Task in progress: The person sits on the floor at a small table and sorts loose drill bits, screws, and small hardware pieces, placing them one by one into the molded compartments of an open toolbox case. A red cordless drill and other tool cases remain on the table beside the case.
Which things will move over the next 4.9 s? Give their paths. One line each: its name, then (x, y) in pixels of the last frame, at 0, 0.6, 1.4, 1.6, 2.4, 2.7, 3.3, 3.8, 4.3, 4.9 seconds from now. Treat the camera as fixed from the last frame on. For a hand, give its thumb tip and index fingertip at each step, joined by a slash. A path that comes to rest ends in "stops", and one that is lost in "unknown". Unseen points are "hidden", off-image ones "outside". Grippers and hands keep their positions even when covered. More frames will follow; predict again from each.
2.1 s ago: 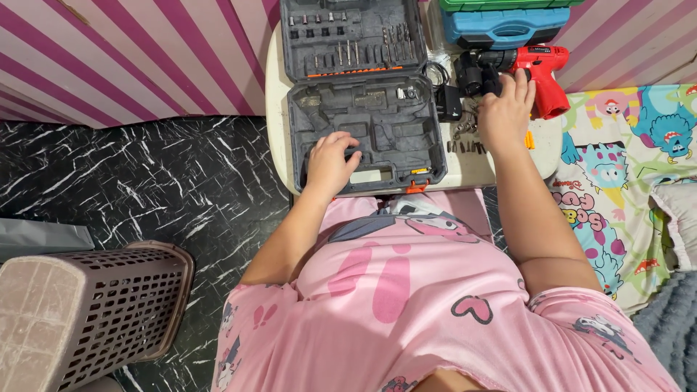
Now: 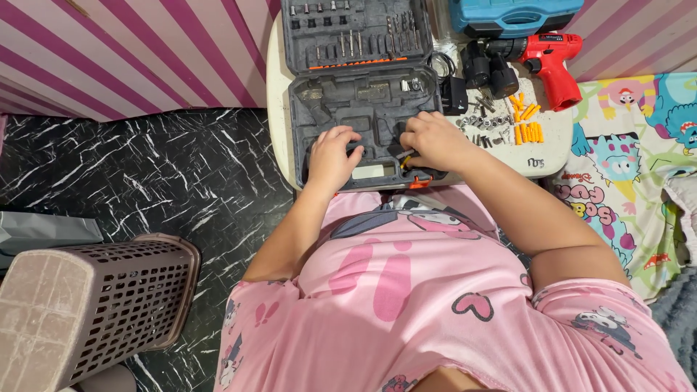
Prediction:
yellow wall plug: (407, 161) (405, 159) (408, 151) (493, 94) hidden hidden hidden hidden hidden hidden
right hand: (413, 164)/(410, 149) (413, 162)/(414, 153) (419, 150)/(422, 143) (496, 105)/(503, 100) (431, 157)/(432, 145) (429, 158)/(435, 144) (429, 157)/(436, 146) (433, 162)/(437, 151) (459, 129)/(465, 120) (415, 173)/(419, 163)

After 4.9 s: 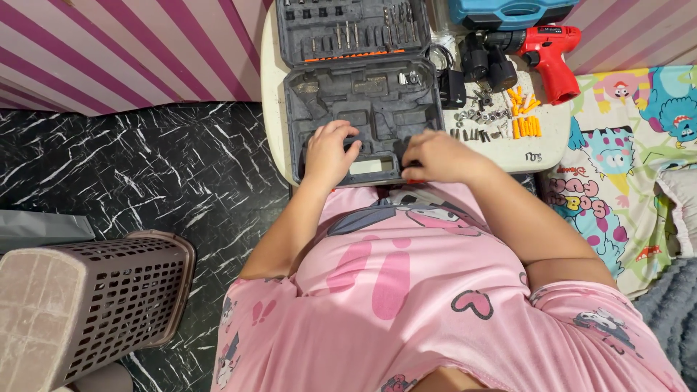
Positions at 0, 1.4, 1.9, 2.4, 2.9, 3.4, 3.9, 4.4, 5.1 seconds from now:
left hand: (358, 145)/(355, 135) (343, 135)/(347, 129) (347, 137)/(348, 130) (350, 138)/(348, 129) (353, 152)/(351, 146) (361, 155)/(357, 144) (362, 150)/(360, 144) (350, 147)/(361, 142) (351, 158)/(354, 150)
right hand: (409, 171)/(413, 160) (407, 168)/(403, 164) (402, 169)/(400, 164) (416, 157)/(415, 152) (453, 111)/(453, 109) (399, 182)/(402, 169) (399, 172)/(402, 160) (400, 164)/(403, 153) (398, 167)/(398, 157)

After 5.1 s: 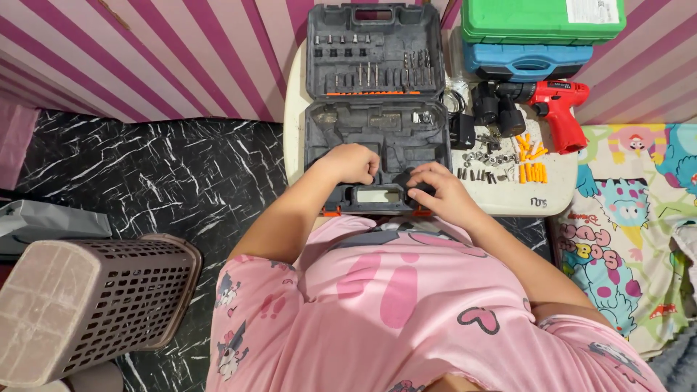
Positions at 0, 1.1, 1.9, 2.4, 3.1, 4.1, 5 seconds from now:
small shiny metal socket: (416, 117) (416, 117) hidden hidden (499, 136) hidden hidden
left hand: (366, 182)/(369, 175) (413, 139)/(413, 119) (338, 148)/(332, 134) stops
right hand: (411, 193)/(411, 184) (496, 146)/(504, 142) (416, 125)/(433, 119) (424, 125)/(424, 118) (501, 143)/(505, 140) (427, 131)/(430, 125) (429, 126)/(434, 123)

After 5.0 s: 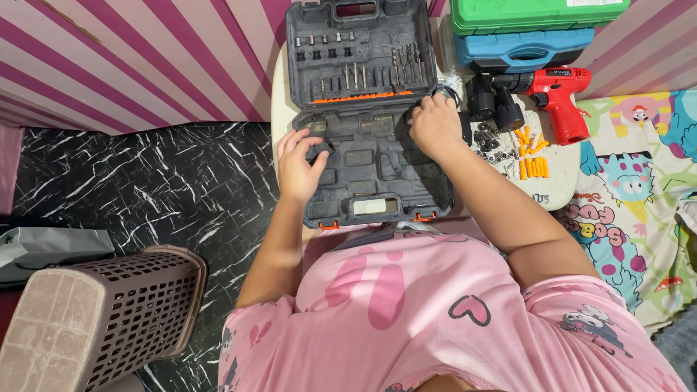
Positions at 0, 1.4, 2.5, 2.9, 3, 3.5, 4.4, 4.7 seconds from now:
small silver metal fitting: (412, 120) (525, 129) hidden hidden hidden hidden hidden hidden
right hand: (417, 122)/(422, 118) (514, 125)/(517, 123) (484, 129)/(494, 124) (369, 100)/(369, 91) (340, 98)/(337, 83) (333, 93)/(321, 78) (326, 95)/(324, 85) (323, 89)/(324, 83)

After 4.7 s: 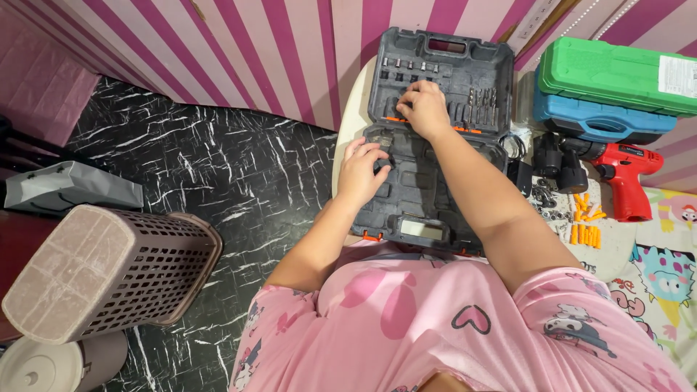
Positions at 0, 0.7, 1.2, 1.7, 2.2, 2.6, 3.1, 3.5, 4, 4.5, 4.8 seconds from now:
short screwdriver bit: hidden (561, 227) (524, 231) hidden hidden hidden hidden hidden hidden hidden hidden
long silver screwdriver bit: (424, 104) (424, 104) (424, 104) (424, 104) (426, 102) (447, 89) (538, 239) (525, 228) hidden hidden hidden
right hand: (399, 110)/(401, 105) (564, 228)/(562, 221) (530, 235)/(530, 230) (472, 134)/(469, 122) (429, 94)/(431, 93) (453, 84)/(456, 82) (543, 234)/(544, 233) (532, 229)/(532, 223) (503, 137)/(504, 131) (435, 97)/(440, 94) (443, 90)/(445, 91)

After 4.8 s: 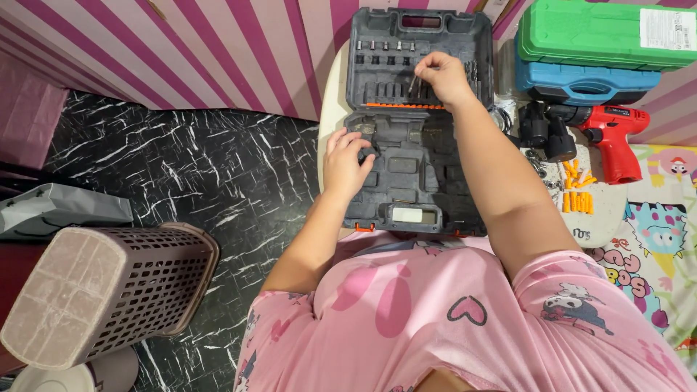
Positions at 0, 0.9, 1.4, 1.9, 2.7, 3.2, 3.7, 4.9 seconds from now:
long silver screwdriver bit: (413, 83) (517, 203) hidden hidden hidden hidden hidden hidden
long silver screwdriver bit: (419, 89) (419, 89) (419, 89) (417, 86) (494, 112) (522, 202) (525, 206) hidden
right hand: (417, 69)/(420, 70) (526, 200)/(528, 197) (521, 158)/(521, 153) (427, 79)/(426, 72) (500, 104)/(501, 105) (530, 197)/(535, 195) (537, 206)/(540, 203) (492, 125)/(497, 121)

